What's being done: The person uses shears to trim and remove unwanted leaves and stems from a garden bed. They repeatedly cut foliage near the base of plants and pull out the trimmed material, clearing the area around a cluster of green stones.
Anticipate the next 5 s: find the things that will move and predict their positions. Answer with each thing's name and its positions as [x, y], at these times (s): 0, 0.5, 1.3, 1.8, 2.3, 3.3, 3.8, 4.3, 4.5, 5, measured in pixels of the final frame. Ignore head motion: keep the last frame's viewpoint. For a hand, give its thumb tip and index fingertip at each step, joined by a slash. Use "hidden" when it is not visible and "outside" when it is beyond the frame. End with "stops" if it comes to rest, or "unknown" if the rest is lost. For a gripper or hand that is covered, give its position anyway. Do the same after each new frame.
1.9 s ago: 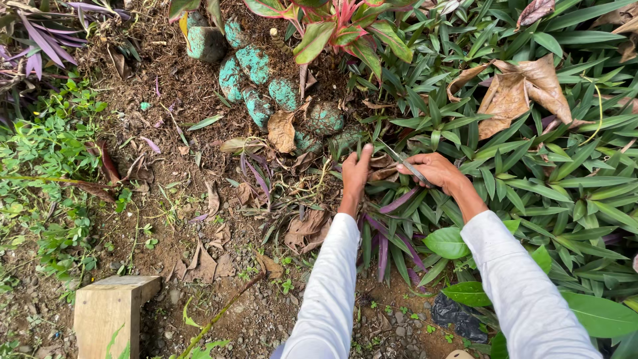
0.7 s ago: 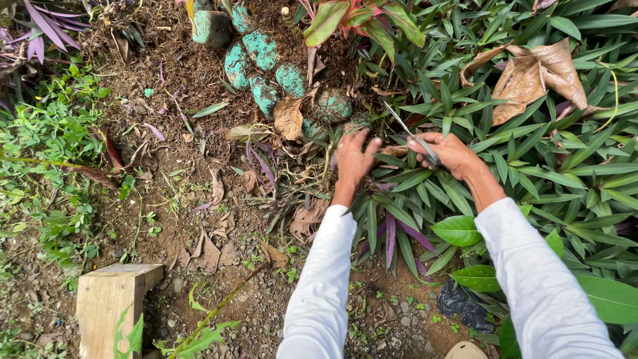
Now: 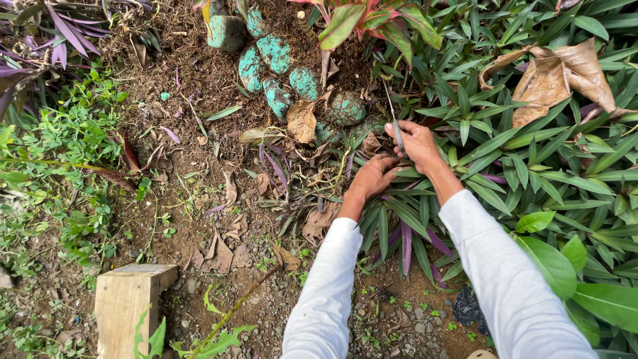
metal shears: [396, 128] [400, 123] [475, 134] [480, 135] [469, 136] [420, 113] [424, 113] [431, 115] [437, 118] [408, 128]
small purple-leaved sprig: hidden hidden [411, 107] [394, 95] [326, 113] [297, 148] [234, 198] stops
small green and purple sprig: hidden hidden hidden hidden hidden hidden hidden hidden [380, 68] [296, 86]
left hand: [400, 171]/[397, 158] [366, 121]/[367, 116] [422, 106]/[421, 98] [413, 105]/[408, 101] [355, 109]/[356, 106] [314, 137]/[321, 140] [316, 119]/[315, 114] [401, 75]/[386, 49] [387, 69]/[378, 66] [302, 134]/[309, 135]
right hand: [388, 127]/[390, 127] [389, 123]/[400, 121] [471, 132]/[466, 134] [487, 133]/[466, 134] [468, 130]/[456, 138] [410, 110]/[410, 118] [418, 113]/[418, 122] [428, 118]/[423, 118] [435, 120]/[429, 120] [401, 132]/[405, 125]

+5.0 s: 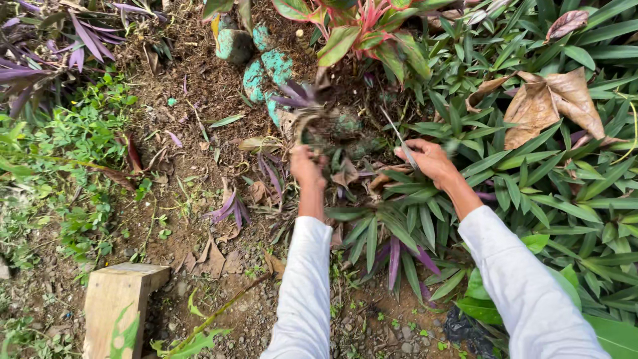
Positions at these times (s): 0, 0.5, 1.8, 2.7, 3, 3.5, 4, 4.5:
metal shears: [405, 148] [416, 151] [441, 153] [425, 156] [422, 169] [406, 183] [419, 159] [407, 162]
small green and purple sprig: [299, 101] [206, 180] stops
green leafy cutting with stem: hidden hidden hidden [367, 149] [361, 156] [362, 166] [352, 163] [256, 135]
left hand: [300, 148]/[307, 149] [339, 136]/[338, 127] [408, 136]/[396, 119] [373, 141]/[376, 141] [363, 150]/[366, 150] [368, 165]/[370, 163] [321, 151]/[325, 149] [242, 133]/[233, 117]
right hand: [397, 151]/[402, 145] [406, 152]/[410, 154] [436, 150]/[433, 157] [418, 158]/[415, 161] [415, 174]/[418, 175] [394, 186]/[407, 187] [412, 167]/[419, 165] [404, 175]/[408, 162]

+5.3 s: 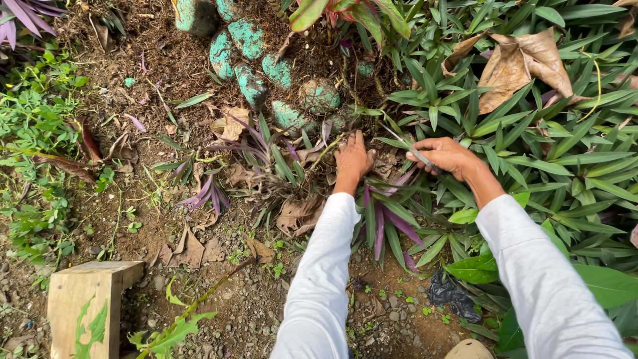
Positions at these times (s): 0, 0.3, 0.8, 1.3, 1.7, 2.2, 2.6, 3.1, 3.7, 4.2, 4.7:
metal shears: [412, 151] [409, 157] [396, 145] [358, 119] [348, 126] [347, 121] [344, 115] [352, 114] [367, 156] [359, 168] [361, 189]
thick pale root stalk: hidden hidden [348, 131] [319, 125] [303, 123] [304, 129] [306, 132] [199, 124] [222, 143] stops
left hand: [371, 153]/[356, 130] [372, 145]/[361, 140] [341, 150]/[338, 148] [306, 148]/[310, 152] [284, 146]/[291, 150] [286, 150]/[292, 158] [288, 154]/[295, 162] [186, 143]/[196, 144] [317, 146]/[307, 135] [246, 126]/[217, 107] [343, 165]/[336, 146]
right hand: [408, 156]/[410, 150] [404, 162]/[406, 155] [396, 149]/[394, 151] [352, 119]/[353, 124] [344, 124]/[343, 128] [348, 117]/[342, 122] [334, 112]/[337, 117] [344, 118]/[347, 117] [375, 169]/[376, 153] [376, 180]/[368, 168] [384, 200]/[365, 183]

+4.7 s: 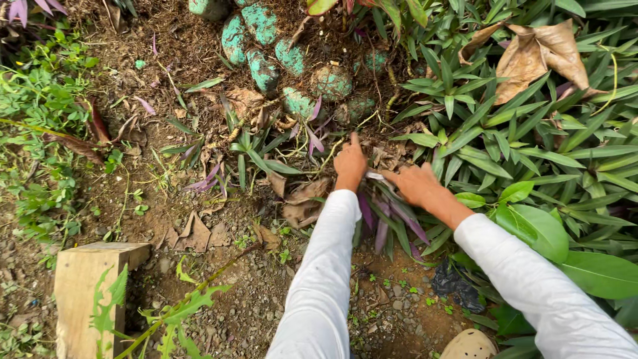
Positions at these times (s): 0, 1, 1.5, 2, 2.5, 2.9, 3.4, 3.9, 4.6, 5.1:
metal shears: [379, 177] [419, 155] [429, 137] [437, 113] [436, 112] [418, 126] [405, 127] [433, 131] [432, 135] [428, 146]
thin stalk with roots: [394, 92] [394, 92] [394, 92] [394, 92] [401, 87] [318, 135] [312, 135] [307, 135] hidden hidden
large purple and green leaf clump: [384, 207] [384, 207] [384, 207] [384, 207] [384, 207] [384, 207] [384, 207] [384, 207] [384, 207] [358, 180]
left hand: [360, 153]/[354, 134] [360, 169]/[365, 157] [342, 149]/[350, 140] [397, 95]/[382, 86] [405, 102]/[399, 101] [295, 111]/[302, 117] [277, 104]/[240, 98] [393, 151]/[392, 125] [385, 138]/[370, 125] [378, 160]/[374, 161]
right hand: [402, 190]/[383, 172] [407, 155]/[416, 165] [433, 136]/[423, 151] [439, 108]/[425, 118] [438, 104]/[424, 115] [410, 125]/[410, 136] [396, 132]/[404, 133] [426, 134]/[428, 136] [423, 139]/[425, 139] [422, 151]/[425, 151]

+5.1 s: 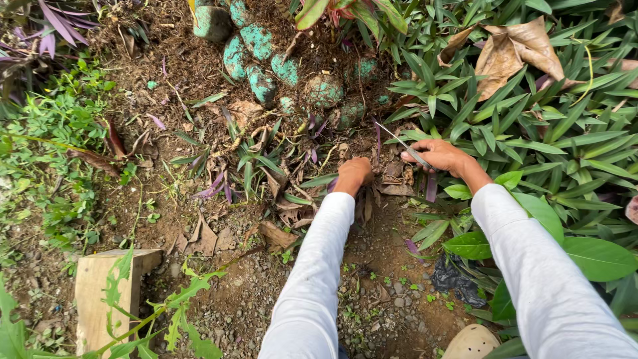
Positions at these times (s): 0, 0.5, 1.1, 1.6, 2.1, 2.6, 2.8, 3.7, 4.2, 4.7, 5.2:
metal shears: [409, 151] [407, 192] [392, 196] [361, 169] [361, 169] [326, 162] [369, 140] [379, 135] [363, 138] [376, 137] [383, 137]
large purple and green leaf clump: [344, 186] [333, 182] [326, 178] [253, 158] [263, 154] [206, 164] [197, 166] [217, 152] stops
left hand: [365, 168]/[362, 169] [360, 169]/[356, 163] [355, 169]/[355, 165] [299, 154]/[285, 121] [290, 199]/[295, 178] [237, 173]/[229, 165] [254, 151]/[242, 145] [329, 120]/[327, 122] [343, 116]/[316, 104] [326, 112]/[329, 114] [362, 102]/[339, 78]
right hand: [402, 156]/[408, 156] [406, 183]/[403, 205] [382, 195]/[385, 202] [354, 185]/[366, 181] [354, 181]/[360, 182] [329, 179]/[326, 167] [359, 150]/[362, 148] [374, 148]/[377, 139] [357, 147]/[365, 136] [371, 144]/[375, 135] [379, 146]/[384, 135]

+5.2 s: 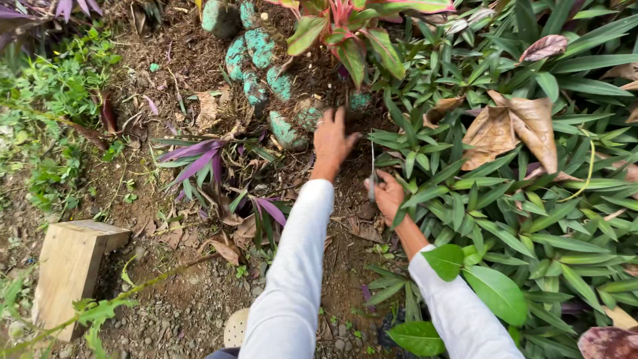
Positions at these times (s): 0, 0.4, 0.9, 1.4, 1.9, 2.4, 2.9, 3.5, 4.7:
metal shears: [373, 175] [374, 174] [367, 176] [378, 159] [389, 171] [382, 151] [389, 151] [398, 155] [391, 154]
dirt-covered green stone: [333, 145] [333, 145] [336, 140] [333, 138] [329, 135] [329, 129] [320, 133] [311, 135] [311, 135]
left hand: [357, 137]/[339, 108] [351, 123]/[352, 110] [341, 147]/[343, 145] [346, 154]/[352, 120] [361, 134]/[367, 130] [349, 140]/[357, 135] [337, 151]/[341, 147] [359, 154]/[366, 149] [342, 134]/[347, 111]
right hand: [365, 184]/[375, 173] [368, 182]/[375, 172] [360, 183]/[369, 175] [372, 168]/[387, 156] [384, 185]/[397, 173] [377, 161]/[391, 150] [382, 158]/[393, 152] [393, 159]/[398, 155] [385, 157]/[392, 147]

